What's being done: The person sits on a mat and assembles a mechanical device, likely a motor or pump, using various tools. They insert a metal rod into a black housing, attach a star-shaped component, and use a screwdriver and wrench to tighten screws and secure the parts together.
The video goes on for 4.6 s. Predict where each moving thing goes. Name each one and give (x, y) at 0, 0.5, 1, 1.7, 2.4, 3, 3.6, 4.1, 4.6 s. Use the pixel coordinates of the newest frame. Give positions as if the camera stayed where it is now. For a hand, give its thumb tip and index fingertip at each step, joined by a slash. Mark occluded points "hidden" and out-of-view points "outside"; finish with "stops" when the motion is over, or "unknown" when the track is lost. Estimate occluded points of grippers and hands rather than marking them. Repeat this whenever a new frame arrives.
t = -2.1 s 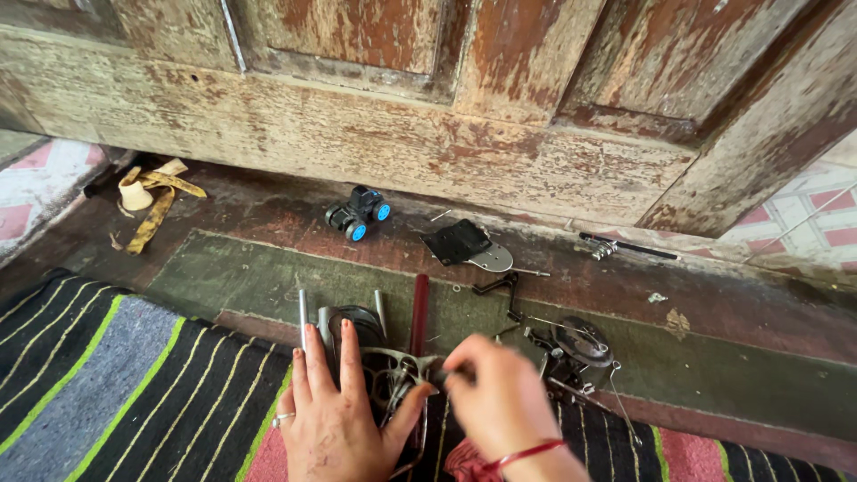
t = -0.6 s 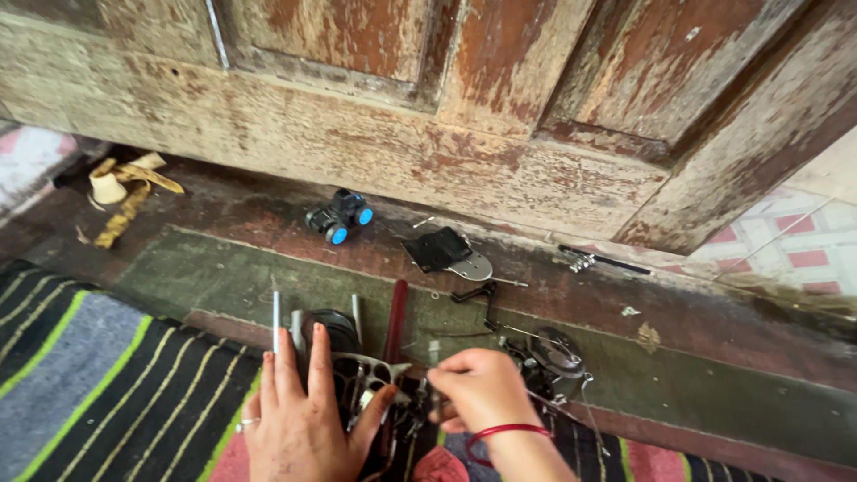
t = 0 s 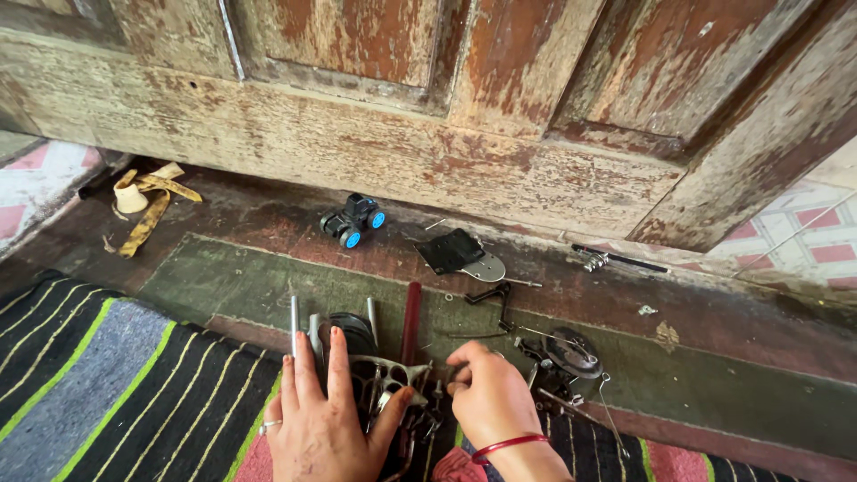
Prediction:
black rectangular metal plate: (450, 252) (450, 252) (450, 252) (450, 252) (450, 252) (450, 252) (450, 252) (427, 238) (430, 272)
black angled lever arm: (494, 293) (494, 293) (494, 293) (493, 295) (435, 330) (435, 330) (409, 360) hidden hidden
left hand: (404, 395)/(329, 322) (404, 393)/(328, 319) (404, 393)/(325, 320) (405, 396)/(327, 321) (403, 393)/(328, 323) (404, 394)/(329, 317) (403, 388)/(327, 323) (404, 379)/(325, 330) (337, 348)/(330, 330)
right hand: (456, 385)/(455, 364) (426, 381)/(432, 374) (480, 376)/(470, 354) (486, 350)/(488, 325) (723, 301)/(728, 305) (457, 378)/(443, 336) (422, 388)/(433, 370) (415, 266)/(431, 230) (429, 296)/(438, 266)

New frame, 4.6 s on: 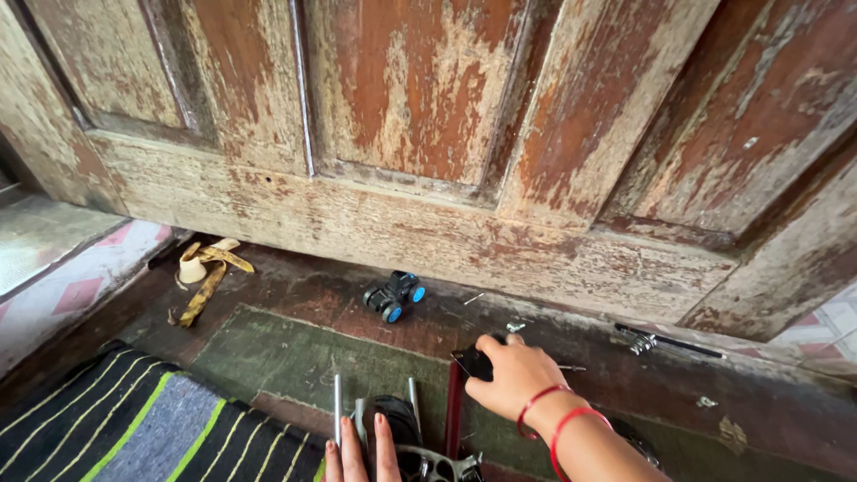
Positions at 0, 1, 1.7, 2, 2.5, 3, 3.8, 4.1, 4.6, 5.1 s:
black rectangular metal plate: (477, 359) (446, 441) stops
rounded silver plate with holes: hidden (490, 376) (471, 393) (431, 469) stops
left hand: (382, 433)/(377, 414) outside/(402, 426) outside/(394, 417) outside/(415, 419) outside/(414, 422) stops
right hand: (475, 382)/(482, 350) (482, 383)/(490, 371) (487, 371)/(484, 366) (441, 411)/(440, 403) (527, 384)/(523, 368) (445, 405)/(453, 401) (436, 327)/(436, 291) (409, 313)/(413, 280) (407, 327)/(417, 278) (504, 348)/(506, 334)

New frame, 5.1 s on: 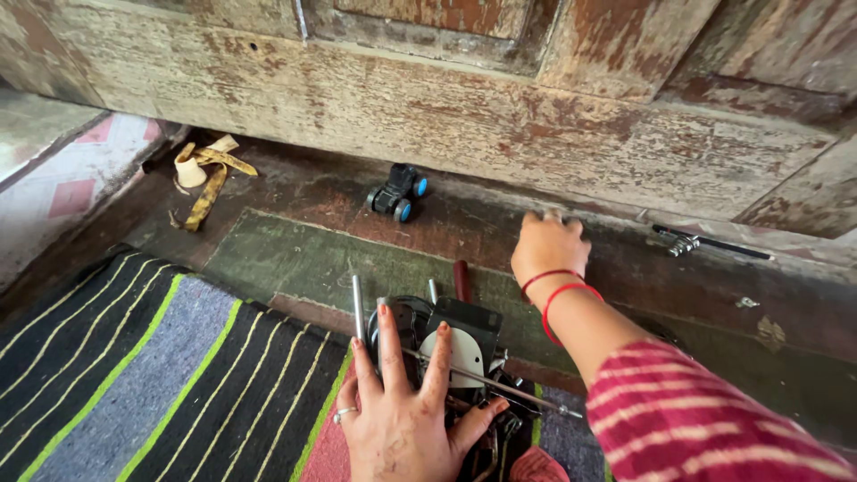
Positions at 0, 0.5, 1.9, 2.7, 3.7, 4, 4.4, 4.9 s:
metal linkage with silver end: hidden hidden (637, 363) (606, 325) (517, 348) (498, 368) hidden hidden
left hand: (500, 406)/(440, 316) (498, 403)/(441, 315) (504, 417)/(463, 325) (498, 413)/(469, 333) (506, 412)/(450, 317) (497, 412)/(472, 336) stops
right hand: (528, 241)/(531, 227) (521, 279)/(532, 273) (507, 388)/(483, 358) (608, 338)/(613, 321) (526, 355)/(541, 343) (523, 358)/(522, 356) (606, 407)/(631, 429) (596, 438)/(608, 443)

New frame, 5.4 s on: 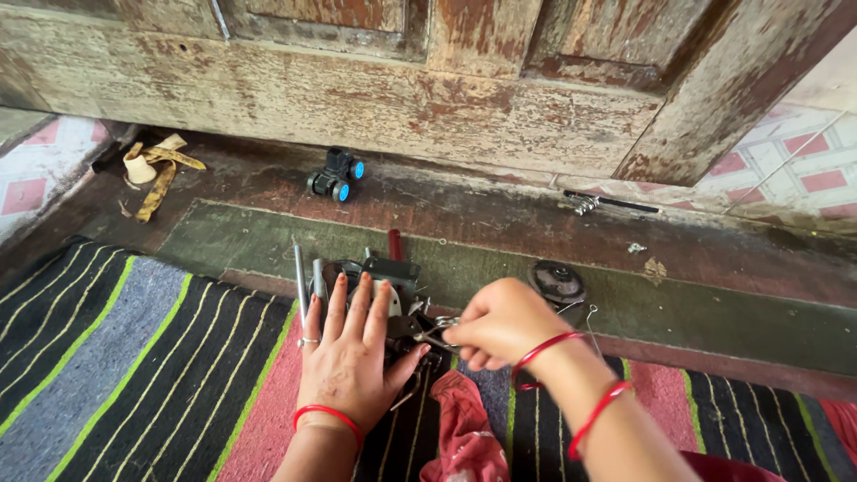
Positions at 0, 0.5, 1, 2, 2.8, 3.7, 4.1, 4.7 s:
left hand: (423, 347)/(382, 279) (423, 348)/(417, 290) (422, 349)/(398, 278) (426, 347)/(403, 293) stops
right hand: (449, 334)/(462, 343) (431, 326)/(442, 337) (415, 340)/(431, 343) (521, 314)/(523, 322) (539, 300)/(541, 300) (481, 293)/(484, 293) (531, 318)/(540, 321) (536, 321)/(552, 330)

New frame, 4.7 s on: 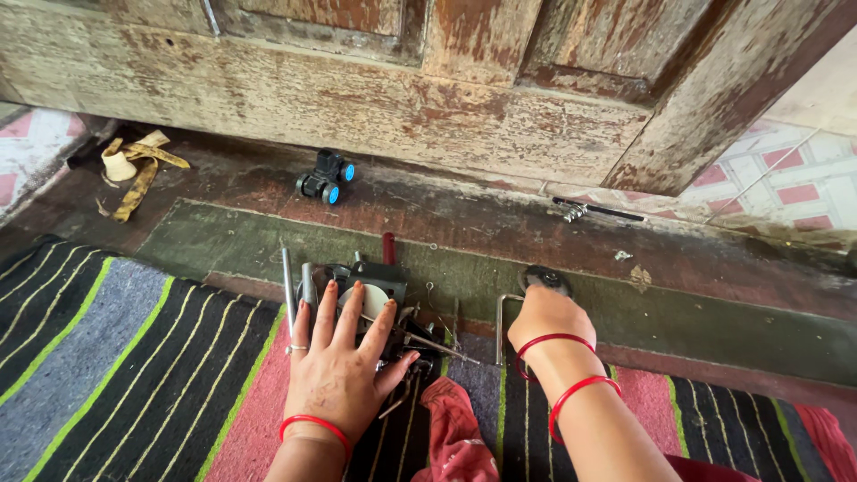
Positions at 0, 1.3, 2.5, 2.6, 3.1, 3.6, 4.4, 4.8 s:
right hand: (522, 326)/(538, 336) (544, 298)/(547, 306) (527, 316)/(525, 299) (529, 312)/(523, 301) (451, 304)/(456, 289) (487, 294)/(483, 295) (517, 298)/(510, 290) (434, 317)/(429, 304)

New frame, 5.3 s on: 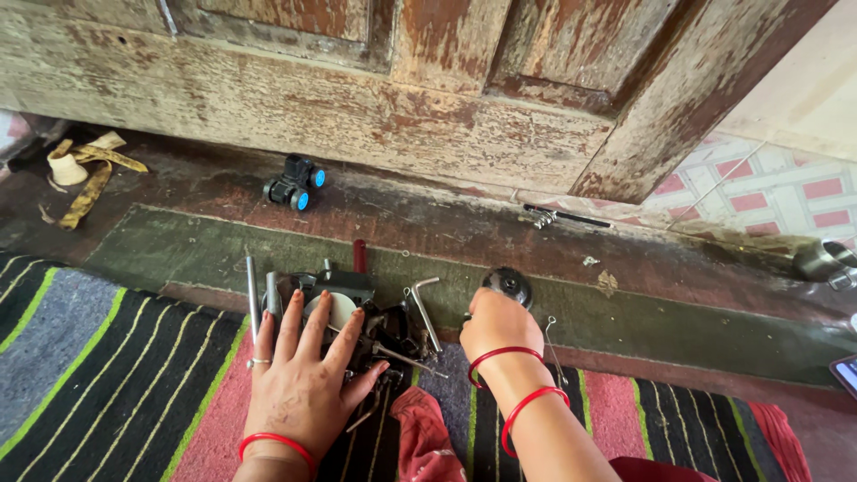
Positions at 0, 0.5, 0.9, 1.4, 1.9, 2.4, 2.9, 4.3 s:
short dark metal cylinder: (467, 317) (468, 318) (416, 305) hidden hidden hidden hidden hidden
left hand: (382, 364)/(357, 307) (381, 363)/(356, 306) (380, 363)/(355, 305) (380, 363)/(357, 304) (379, 364)/(354, 304) (381, 364)/(356, 306) (379, 366)/(354, 309) (387, 383)/(353, 308)
right hand: (469, 328)/(475, 312) (466, 329)/(469, 305) (413, 315)/(416, 293) (505, 317)/(504, 316) (463, 314)/(476, 314) (488, 321)/(504, 325) (460, 325)/(474, 331) (479, 340)/(470, 337)

